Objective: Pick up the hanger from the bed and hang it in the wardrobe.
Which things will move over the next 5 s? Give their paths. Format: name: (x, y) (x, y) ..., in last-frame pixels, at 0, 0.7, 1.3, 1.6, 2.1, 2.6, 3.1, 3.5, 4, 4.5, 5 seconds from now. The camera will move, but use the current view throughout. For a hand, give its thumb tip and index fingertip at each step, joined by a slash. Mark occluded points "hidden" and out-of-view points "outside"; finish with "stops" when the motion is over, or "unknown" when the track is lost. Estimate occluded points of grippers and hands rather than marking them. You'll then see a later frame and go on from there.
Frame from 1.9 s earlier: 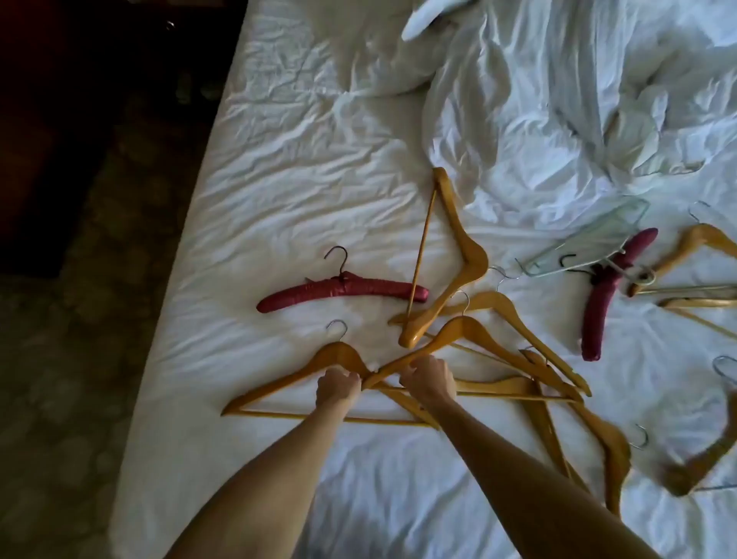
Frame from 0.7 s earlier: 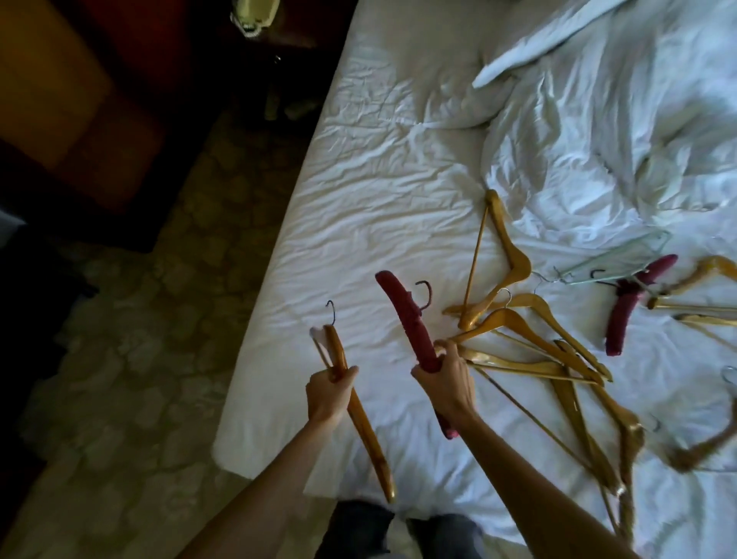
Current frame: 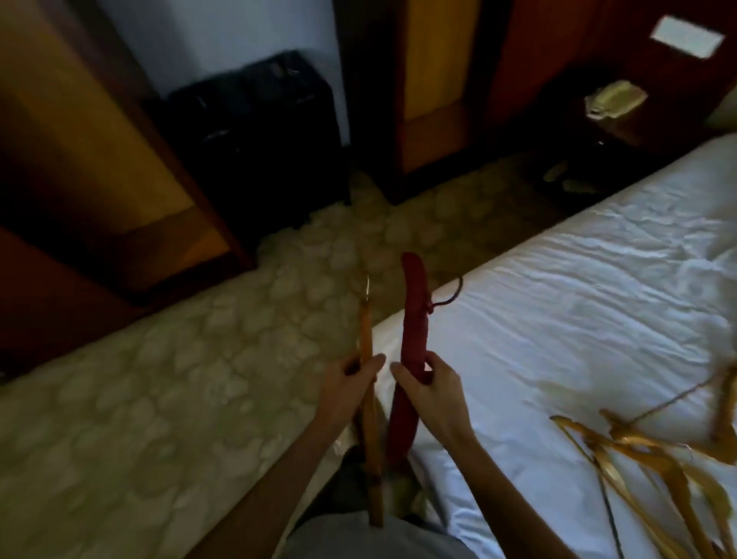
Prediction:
wooden hanger with bar: (367, 369) (76, 269) outside outside outside outside outside outside outside outside hidden
red padded hanger: (413, 340) (53, 238) outside outside outside outside outside outside outside hidden hidden
left hand: (381, 355)/(380, 370) (23, 242)/(49, 262) outside outside outside outside outside outside outside (43, 25)/(39, 24) (114, 188)/(107, 188)
right hand: (391, 361)/(403, 360) (19, 254)/(41, 252) outside outside outside outside outside outside outside (40, 16)/(38, 18) (118, 200)/(120, 207)

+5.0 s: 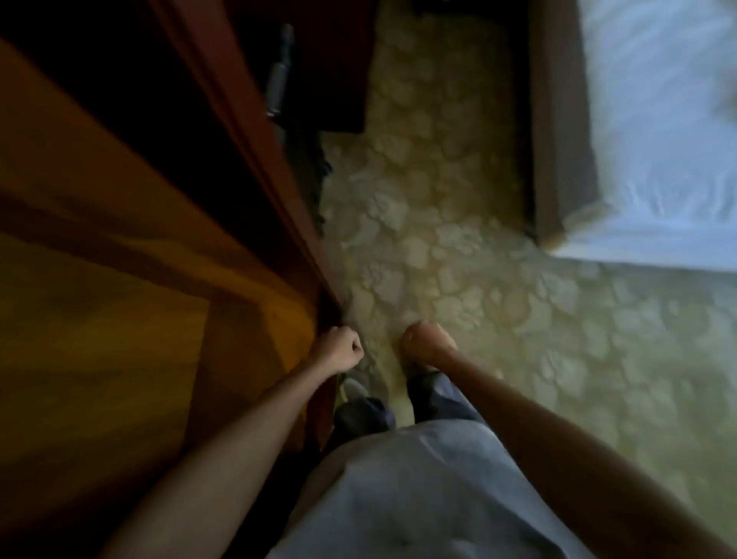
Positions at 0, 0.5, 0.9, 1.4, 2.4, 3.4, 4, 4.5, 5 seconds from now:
left hand: (362, 350)/(356, 362) (532, 407)/(524, 416) (605, 360)/(600, 368) (703, 244)/(698, 252) outside outside outside outside outside
right hand: (406, 346)/(406, 351) (553, 496)/(544, 506) (630, 456)/(616, 460) outside outside outside outside outside outside

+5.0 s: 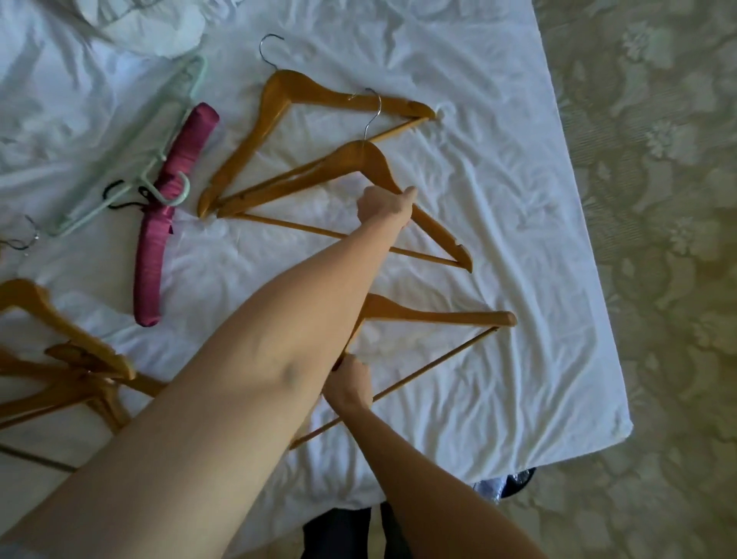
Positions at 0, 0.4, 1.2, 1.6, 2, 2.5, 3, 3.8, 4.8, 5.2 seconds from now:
wooden hanger with bar: (362, 164) (242, 165) outside outside outside outside hidden hidden hidden hidden
wide-shouldered wooden hanger: (374, 313) (418, 355) outside outside outside hidden hidden hidden hidden hidden
left hand: (409, 186)/(398, 209) (303, 173)/(297, 208) outside outside outside unknown
right hand: (322, 363)/(325, 376) (403, 433)/(402, 430) outside outside unknown

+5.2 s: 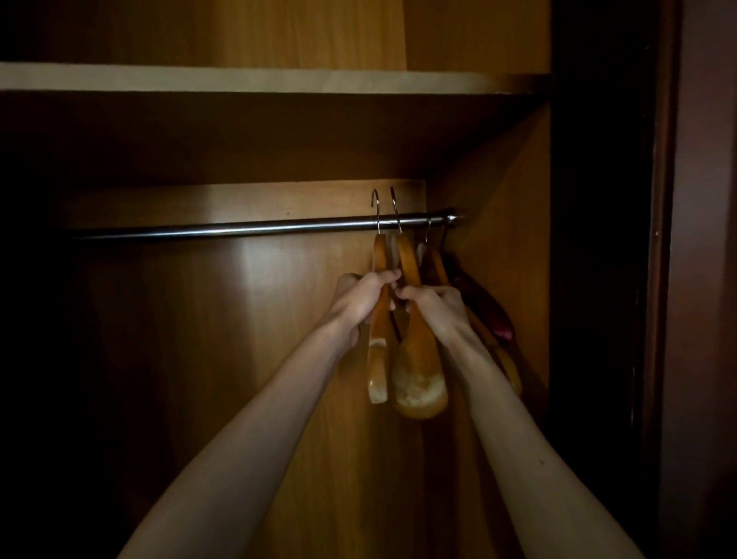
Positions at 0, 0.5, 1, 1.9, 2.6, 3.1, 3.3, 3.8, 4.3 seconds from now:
wooden hanger with bar: (380, 300) (389, 316) (391, 323) hidden hidden hidden hidden hidden hidden
wide-shouldered wooden hanger: (413, 305) (415, 317) (422, 327) hidden hidden hidden hidden hidden hidden
left hand: (396, 269)/(398, 291) (406, 292)/(407, 317) (388, 308)/(395, 330) outside outside unknown
right hand: (398, 292)/(397, 301) (403, 304)/(399, 312) (423, 317)/(421, 325) outside unknown

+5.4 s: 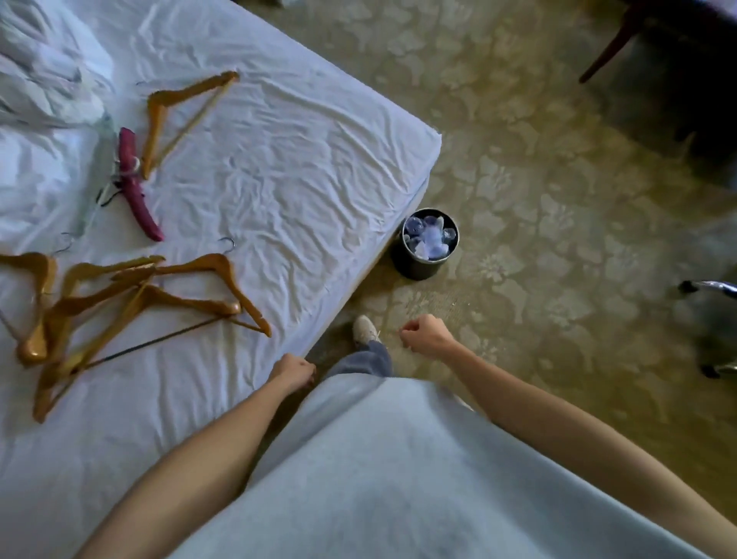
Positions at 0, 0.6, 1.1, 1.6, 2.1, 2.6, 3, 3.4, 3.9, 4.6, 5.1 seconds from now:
red padded hanger: (130, 187) (130, 187) (130, 187) (130, 187) (130, 187) (152, 197) (192, 205) (188, 186) (195, 193) (251, 403) outside
wooden hanger with bar: (161, 104) (161, 104) (161, 104) (161, 104) (161, 104) (162, 100) (195, 156) (195, 146) (197, 146) (206, 365) outside
left hand: (309, 370)/(314, 381) (306, 253)/(314, 257) (263, 222)/(272, 222) (154, 193)/(163, 194) (115, 190)/(123, 192) (161, 197)/(161, 210) (212, 200)/(210, 205) (184, 174)/(204, 185) (193, 160)/(201, 186) (239, 389)/(259, 385) outside
right hand: (408, 337)/(407, 345) (405, 232)/(407, 238) (303, 164)/(306, 172) (206, 131)/(211, 139) (150, 134)/(161, 142) (150, 138)/(168, 142) (222, 171)/(233, 172) (209, 156)/(224, 156) (204, 154)/(225, 147) (237, 367)/(258, 340) outside

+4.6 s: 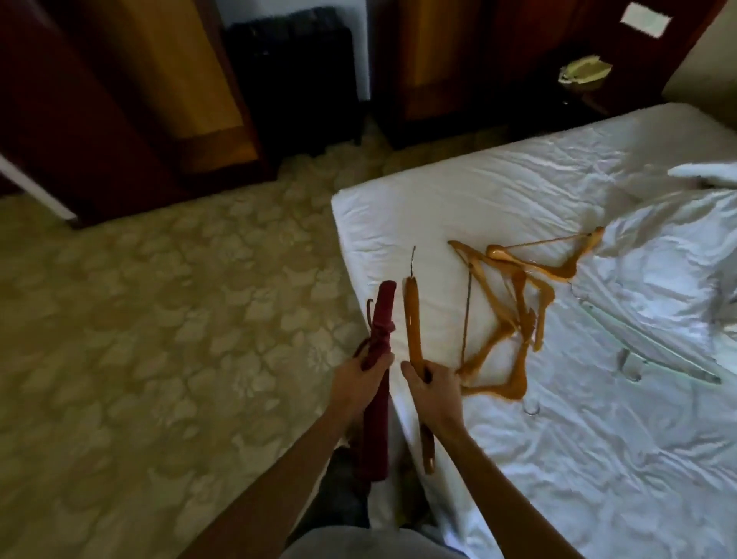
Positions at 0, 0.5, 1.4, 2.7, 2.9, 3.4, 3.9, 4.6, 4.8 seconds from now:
red padded hanger: (378, 357) (215, 272) (135, 108) outside outside outside outside outside outside
wooden hanger with bar: (416, 346) (236, 241) (147, 79) outside outside outside outside outside outside
left hand: (390, 356)/(385, 369) (219, 263)/(223, 282) (144, 103)/(143, 115) outside outside outside outside outside outside
right hand: (404, 363)/(413, 387) (228, 259)/(243, 280) (150, 99)/(159, 106) outside outside outside outside outside outside

